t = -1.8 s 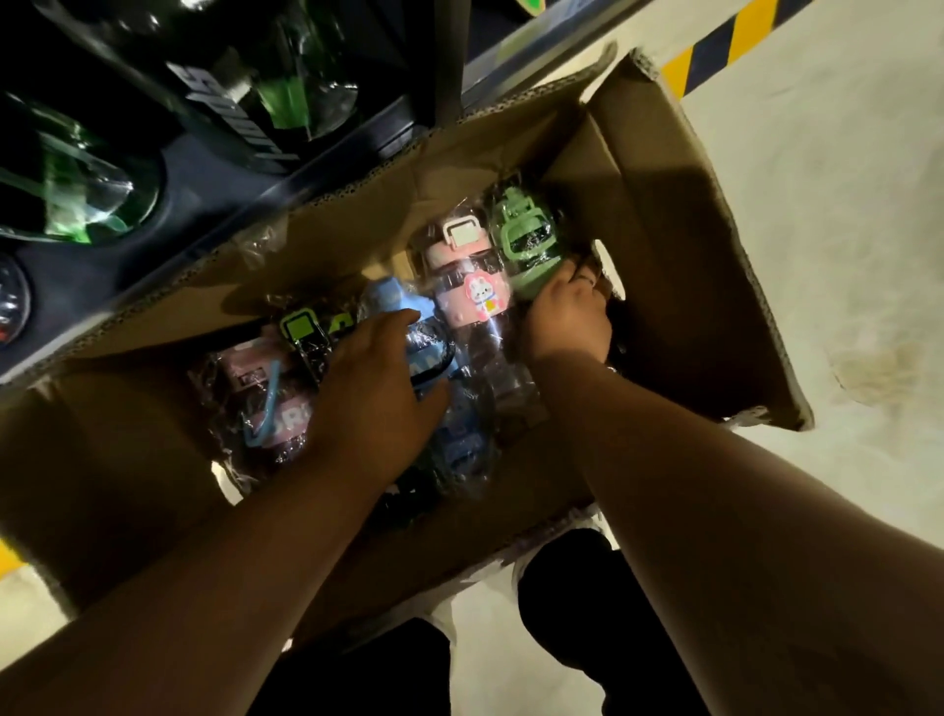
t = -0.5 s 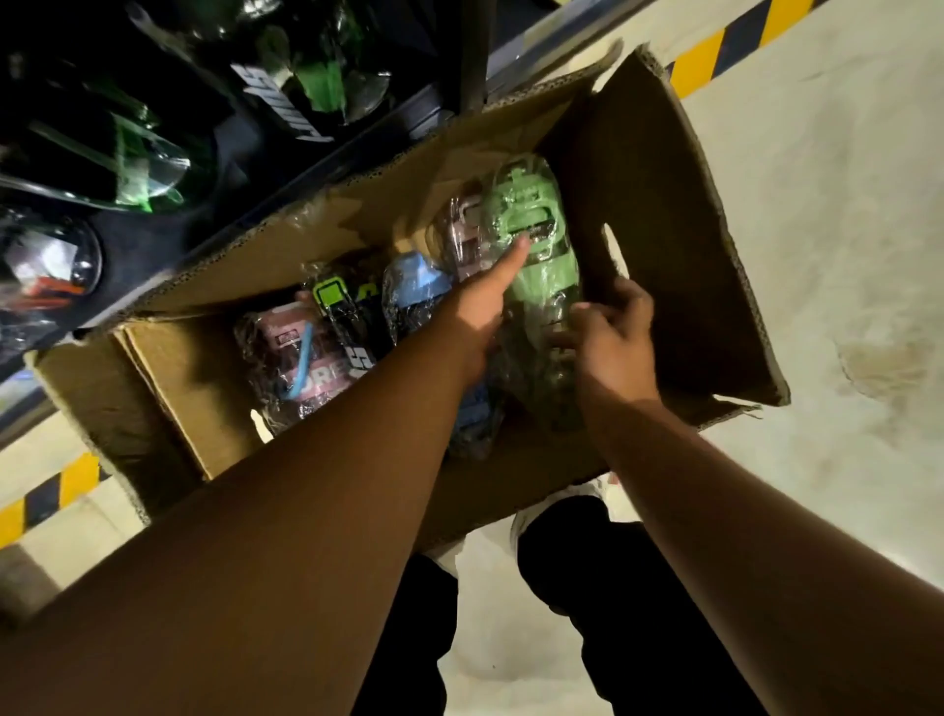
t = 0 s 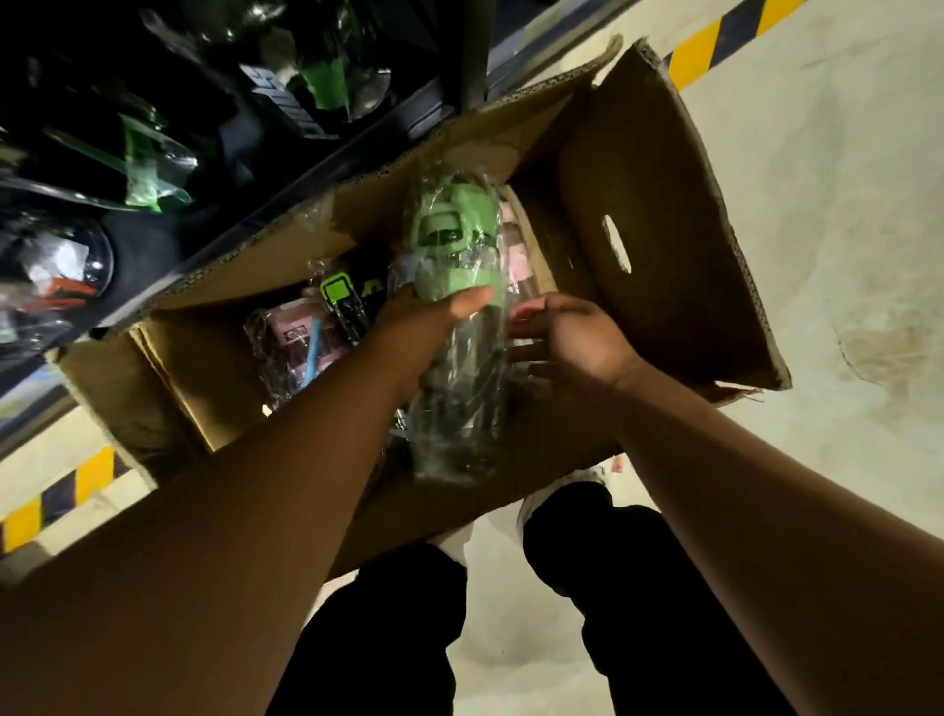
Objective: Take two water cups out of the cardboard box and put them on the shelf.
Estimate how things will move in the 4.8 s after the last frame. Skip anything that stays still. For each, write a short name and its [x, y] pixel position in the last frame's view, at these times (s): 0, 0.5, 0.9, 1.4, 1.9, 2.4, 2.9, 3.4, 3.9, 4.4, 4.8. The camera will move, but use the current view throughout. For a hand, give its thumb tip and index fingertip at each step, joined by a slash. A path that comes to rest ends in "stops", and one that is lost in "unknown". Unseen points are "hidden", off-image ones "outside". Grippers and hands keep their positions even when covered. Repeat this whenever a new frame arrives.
light green water bottle: [459, 328] [374, 369] [339, 455] hidden hidden hidden hidden hidden hidden hidden hidden
pink water bottle with bunny sticker: [516, 273] [513, 274] [528, 341] hidden hidden hidden hidden hidden hidden hidden hidden
left hand: [505, 280]/[470, 281] [399, 323]/[379, 312] [376, 364]/[345, 341] unknown
right hand: [522, 326]/[512, 323] [486, 326]/[545, 274] [476, 462]/[536, 350] unknown

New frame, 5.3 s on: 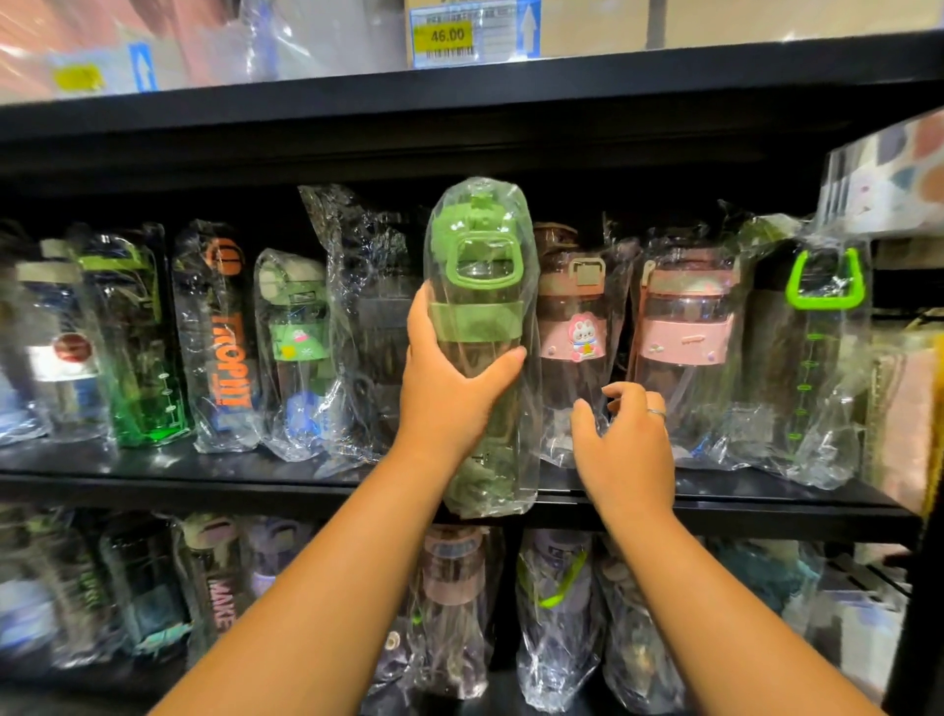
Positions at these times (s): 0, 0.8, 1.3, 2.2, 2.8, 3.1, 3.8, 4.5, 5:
light green water bottle: [482, 348] [483, 340] [485, 333] [444, 326] stops
left hand: [525, 352]/[432, 284] [514, 421]/[451, 379] [511, 399]/[447, 365] outside/[548, 669] outside outside outside outside outside
right hand: [580, 401]/[605, 391] [572, 416]/[584, 410] [564, 425]/[574, 421] outside/[624, 668] outside outside outside outside outside

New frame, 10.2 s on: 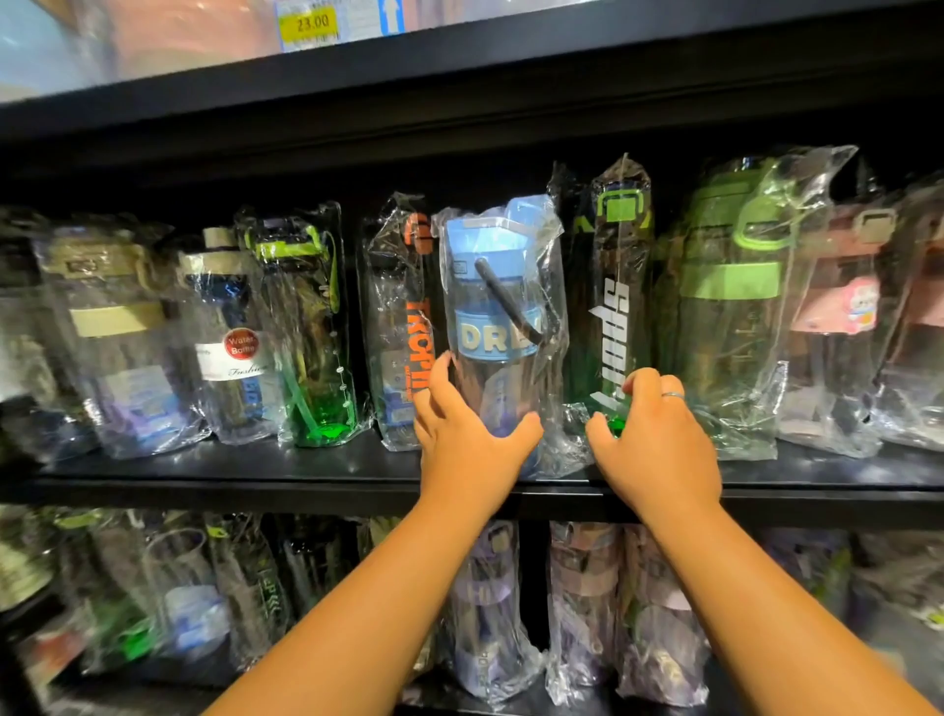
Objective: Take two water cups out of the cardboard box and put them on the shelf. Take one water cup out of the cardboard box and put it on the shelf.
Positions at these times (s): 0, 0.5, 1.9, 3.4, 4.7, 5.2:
left hand: [536, 415]/[448, 352] [535, 394]/[460, 359] outside outside outside outside
right hand: [599, 411]/[631, 396] [596, 417]/[629, 398] outside outside outside outside

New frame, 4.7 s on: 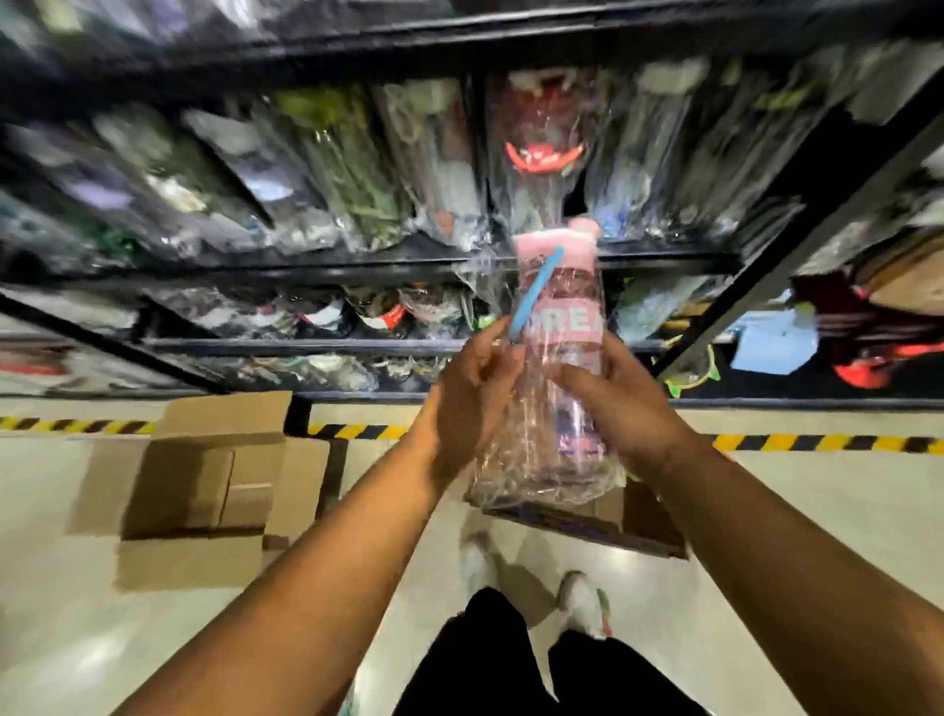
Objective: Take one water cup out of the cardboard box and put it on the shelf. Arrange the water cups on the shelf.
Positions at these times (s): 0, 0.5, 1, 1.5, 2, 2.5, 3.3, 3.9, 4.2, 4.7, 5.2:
left hand: [523, 349]/[522, 327] outside unknown
right hand: [536, 368]/[550, 337] outside unknown

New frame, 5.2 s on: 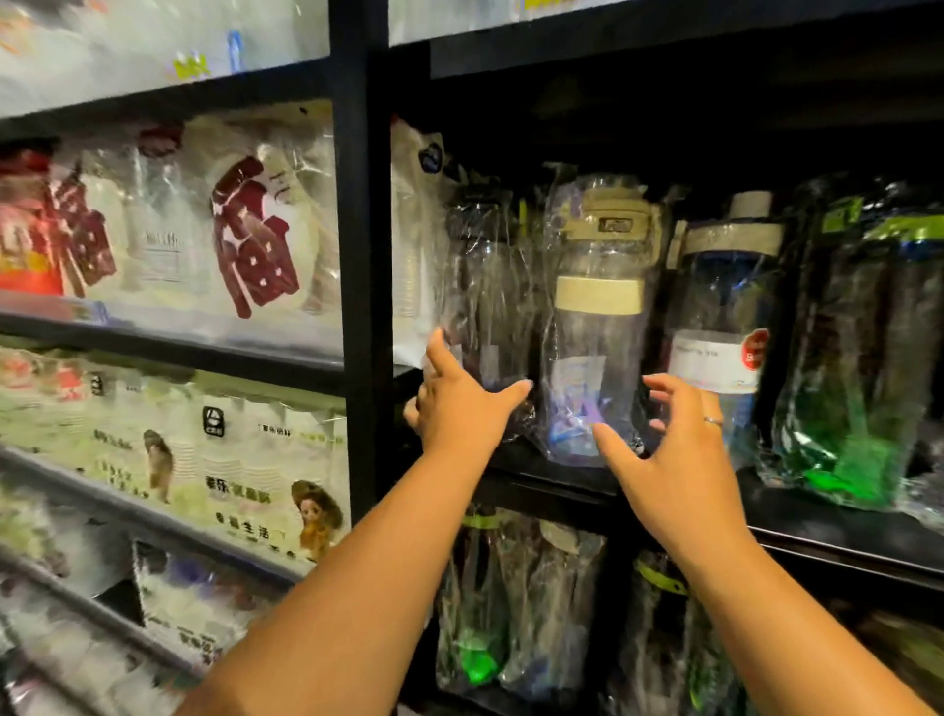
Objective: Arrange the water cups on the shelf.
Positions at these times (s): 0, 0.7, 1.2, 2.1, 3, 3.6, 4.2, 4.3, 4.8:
clear water bottle with dark gray lid: [484, 303] [478, 310] [469, 319] stops
clear water bottle with white and red label: [718, 332] [718, 332] [719, 335] [702, 333] [747, 345] stops
dark water bottle with lime lid and green straw: [863, 351] [863, 351] [863, 351] [863, 351] [863, 351] [863, 351] [881, 336] [871, 334] [849, 341]
left hand: [527, 380]/[439, 329] [516, 400]/[422, 333] [634, 429]/[536, 349] [611, 412]/[531, 351] [616, 419]/[536, 356] [652, 450]/[549, 370] outside/[818, 370] outside/[802, 365] [916, 428]/[771, 377]
right hand: [594, 426]/[642, 377] [605, 430]/[638, 394] [662, 414]/[770, 369] [644, 406]/[760, 375] [679, 436]/[797, 389] [746, 446]/[848, 401] outside outside outside

